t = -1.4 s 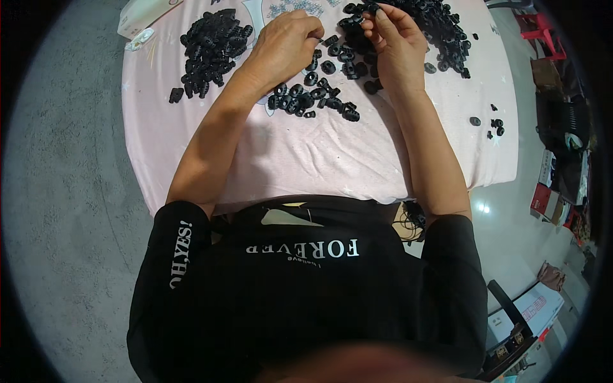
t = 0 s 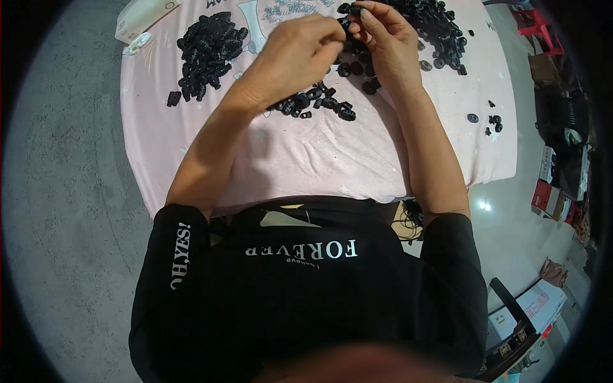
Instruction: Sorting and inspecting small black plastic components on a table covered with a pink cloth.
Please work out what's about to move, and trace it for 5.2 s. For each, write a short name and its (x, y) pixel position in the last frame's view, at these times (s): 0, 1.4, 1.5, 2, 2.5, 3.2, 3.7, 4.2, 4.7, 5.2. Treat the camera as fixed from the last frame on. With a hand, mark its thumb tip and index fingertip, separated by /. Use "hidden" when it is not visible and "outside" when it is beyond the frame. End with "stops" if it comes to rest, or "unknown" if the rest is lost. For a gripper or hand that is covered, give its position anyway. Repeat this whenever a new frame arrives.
black oval plastic cord lock: (355, 10) (337, 22) (337, 22) (334, 25) (333, 25) (338, 26) (332, 25) (341, 25) (346, 17) (337, 23)
left hand: (339, 43)/(339, 40) (323, 21)/(327, 20) (324, 21)/(328, 20) (325, 29)/(326, 36) (321, 26)/(316, 32) (327, 26)/(320, 38) (338, 32)/(321, 34) (352, 36)/(338, 20) (355, 36)/(340, 5) (335, 38)/(335, 10)
right hand: (363, 12)/(356, 6) (346, 22)/(335, 17) (346, 22)/(335, 17) (342, 25)/(333, 20) (341, 27)/(331, 22) (346, 26)/(337, 20) (340, 25)/(332, 19) (344, 27)/(340, 22) (351, 21)/(346, 16) (341, 28)/(340, 23)

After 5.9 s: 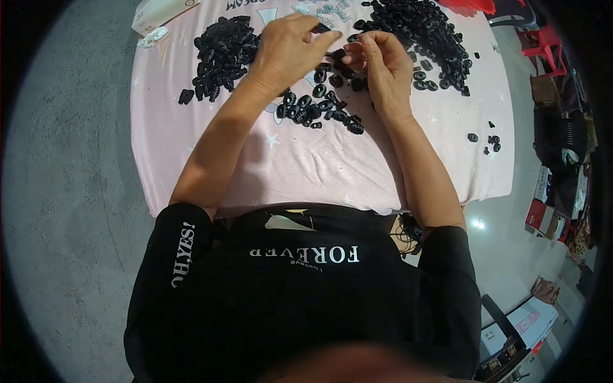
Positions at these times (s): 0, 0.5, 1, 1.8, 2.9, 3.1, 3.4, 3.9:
black oval plastic cord lock: (321, 29) (239, 15) (258, 18) stops
black oval plastic cord lock: hidden hidden hidden (337, 54) (364, 29) (366, 29) (371, 27) (388, 25)
left hand: (336, 37)/(314, 34) (242, 22)/(241, 17) (297, 65)/(288, 62) (317, 55)/(325, 50) (299, 35)/(300, 34) (300, 36)/(300, 34) (319, 46)/(325, 43) (312, 62)/(310, 63)
right hand: (364, 37)/(357, 39) (378, 35)/(372, 31) (381, 34)/(376, 29) (358, 39)/(350, 36) (370, 31)/(363, 25) (372, 30)/(367, 25) (377, 29)/(371, 25) (394, 29)/(389, 23)

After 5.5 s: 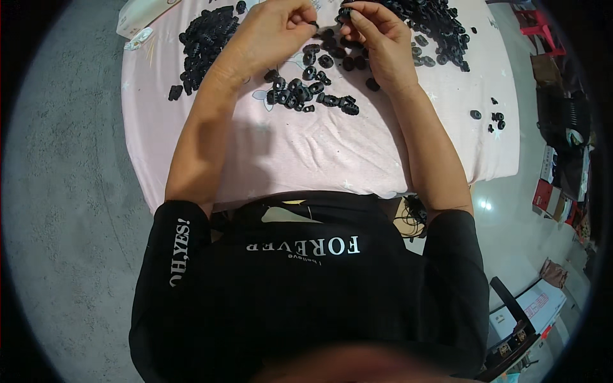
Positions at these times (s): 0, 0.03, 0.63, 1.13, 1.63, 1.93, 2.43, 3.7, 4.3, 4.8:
black oval plastic cord lock: (345, 12) (345, 12) (345, 11) (340, 15) (337, 18) stops
left hand: (311, 24)/(311, 29) (306, 24)/(306, 30) (292, 17)/(291, 15) (313, 15)/(309, 17) (325, 13)/(324, 16) (329, 14)/(324, 17) (298, 22)/(295, 26) (325, 21)/(326, 20) (322, 15)/(327, 18) (325, 23)/(324, 36)
right hand: (351, 13)/(345, 10) (352, 12)/(346, 10) (352, 13)/(345, 9) (349, 17)/(341, 9) (343, 19)/(334, 13) stops

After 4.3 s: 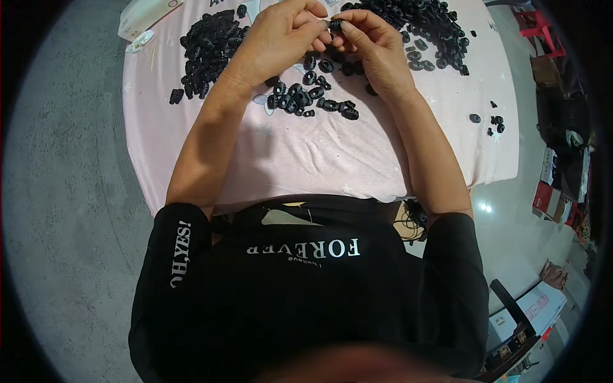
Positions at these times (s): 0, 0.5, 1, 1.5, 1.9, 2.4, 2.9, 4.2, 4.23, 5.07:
left hand: (323, 21)/(329, 23) (326, 28)/(325, 41) (325, 26)/(327, 47) (328, 24)/(323, 42) (329, 25)/(322, 34) (341, 28)/(339, 29) (346, 37)/(350, 16) (232, 15)/(231, 13) (239, 14)/(240, 11) (305, 40)/(307, 36)
right hand: (344, 25)/(334, 19) (344, 24)/(332, 19) (343, 23)/(331, 21) (347, 24)/(336, 18) (344, 26)/(334, 19) (347, 23)/(335, 15) (349, 22)/(337, 4) (361, 16)/(354, 8) (364, 15)/(357, 7) unknown

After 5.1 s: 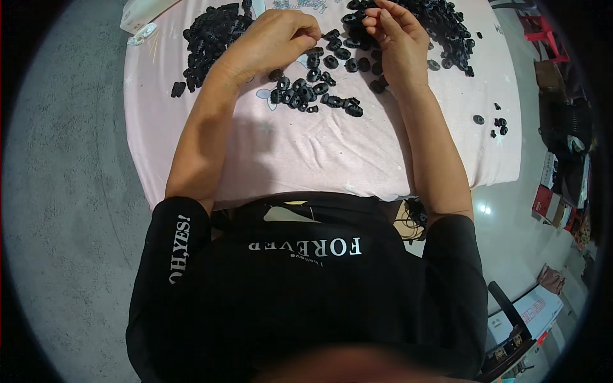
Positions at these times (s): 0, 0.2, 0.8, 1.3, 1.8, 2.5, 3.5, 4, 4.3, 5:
black oval plastic cord lock: (330, 62) (330, 62) (330, 62) (330, 62) (330, 62) (330, 56) (351, 19) (356, 15) (354, 17) (359, 17)
left hand: (311, 36)/(312, 32) (309, 67)/(297, 74) (328, 71)/(333, 68) (328, 69)/(323, 63) (311, 28)/(307, 31) (307, 26)/(313, 26) (318, 8)/(321, 5) (315, 16)/(318, 16) (310, 23)/(317, 18) (304, 29)/(301, 25)

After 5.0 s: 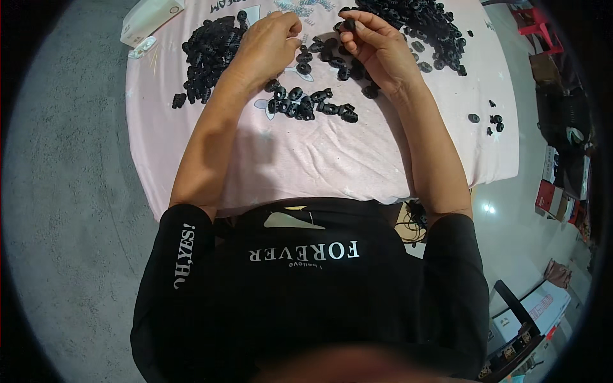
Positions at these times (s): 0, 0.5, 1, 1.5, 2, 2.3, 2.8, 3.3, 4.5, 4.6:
black oval plastic cord lock: (349, 24) (348, 25) (339, 28) (331, 31) (330, 35) (337, 25) (347, 18) (344, 22) stops
left hand: (297, 38)/(294, 35) (292, 39)/(288, 38) (313, 28)/(318, 28) (320, 26)/(325, 27) (328, 30)/(322, 32) (314, 20)/(315, 26) (315, 37)/(319, 36) (308, 31)/(307, 32) (287, 42)/(292, 40) (287, 45)/(290, 45)
right hand: (357, 22)/(342, 16) (354, 23)/(340, 16) (337, 35)/(336, 19) (332, 38)/(328, 25) (334, 38)/(329, 26) (341, 29)/(334, 19) (351, 23)/(347, 17) (350, 25)/(342, 17) stops

